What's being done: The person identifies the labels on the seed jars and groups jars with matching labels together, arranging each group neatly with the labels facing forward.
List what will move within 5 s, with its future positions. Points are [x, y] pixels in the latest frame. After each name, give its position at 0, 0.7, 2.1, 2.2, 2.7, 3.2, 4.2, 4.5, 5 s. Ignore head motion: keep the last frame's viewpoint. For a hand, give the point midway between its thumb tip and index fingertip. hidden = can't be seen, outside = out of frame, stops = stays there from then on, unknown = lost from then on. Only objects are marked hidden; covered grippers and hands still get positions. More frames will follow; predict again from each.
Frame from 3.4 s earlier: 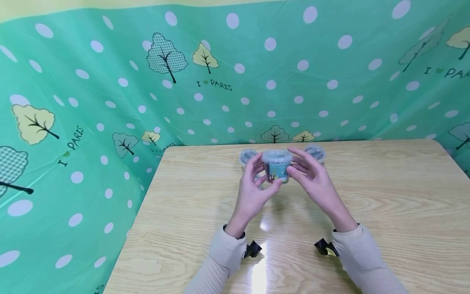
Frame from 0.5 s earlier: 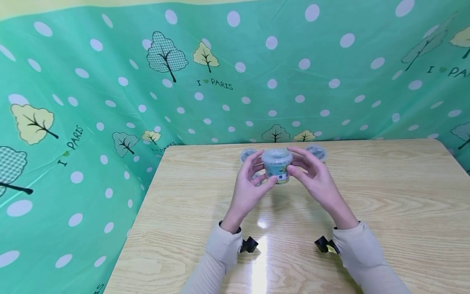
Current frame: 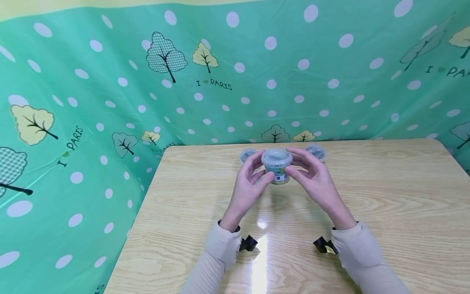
clear seed jar with teal label: [277, 165] [277, 166] [286, 175] [286, 176] [286, 180] stops
left hand: [267, 162] [267, 161] [278, 172] [278, 173] [278, 177] [278, 180] [279, 179] [280, 178] [284, 174]
right hand: [285, 160] [287, 161] [293, 173] [293, 174] [292, 178] [292, 181] [292, 181] [292, 179] [297, 173]

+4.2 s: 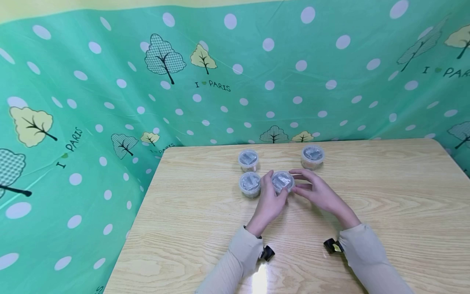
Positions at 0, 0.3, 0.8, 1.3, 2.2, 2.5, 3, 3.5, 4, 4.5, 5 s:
left hand: [277, 180] [279, 179] [282, 175] [285, 168] [297, 159] [300, 158] [306, 156] [309, 155] [311, 156] [313, 155] [313, 153]
right hand: [290, 181] [290, 179] [295, 173] [300, 167] [313, 158] [317, 156] [319, 154] [320, 154] [320, 154] [322, 154] [322, 150]

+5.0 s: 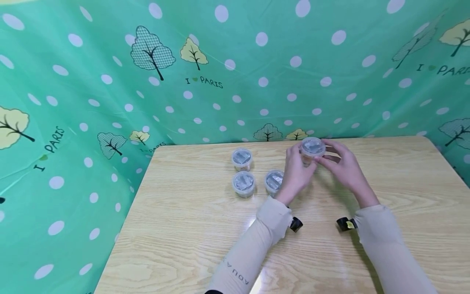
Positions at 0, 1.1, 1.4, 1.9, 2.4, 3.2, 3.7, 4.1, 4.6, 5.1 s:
clear seed jar with orange label: [313, 150] [308, 152] [302, 155] [294, 162] [287, 168] [281, 170] [277, 170] stops
left hand: [307, 152] [301, 152] [295, 155] [286, 162] [281, 168] [276, 170] [270, 170] stops
right hand: [317, 149] [314, 147] [308, 151] [300, 158] [294, 162] [288, 164] [287, 159] [284, 160] stops

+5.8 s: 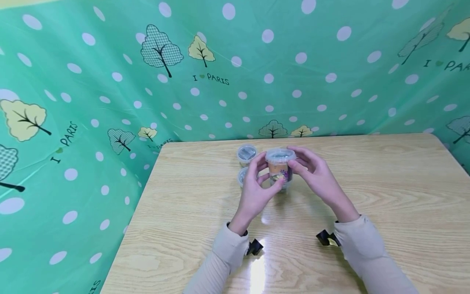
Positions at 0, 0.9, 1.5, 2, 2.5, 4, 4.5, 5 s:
right hand: [287, 154] [286, 153] [285, 155] [285, 154] [284, 155] [280, 157] stops

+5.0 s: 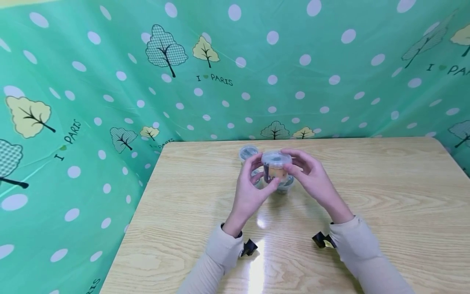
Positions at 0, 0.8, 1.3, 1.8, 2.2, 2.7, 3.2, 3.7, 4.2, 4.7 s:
clear seed jar with orange label: [276, 167] [276, 168] [275, 167] [276, 166] [275, 166] [275, 164] [276, 158] [276, 152] stops
left hand: [269, 166] [267, 166] [268, 166] [267, 164] [267, 160] [266, 158] [266, 152] [267, 147] stops
right hand: [281, 159] [281, 159] [281, 159] [283, 158] [281, 159] [282, 156] [282, 151] [282, 146] stops

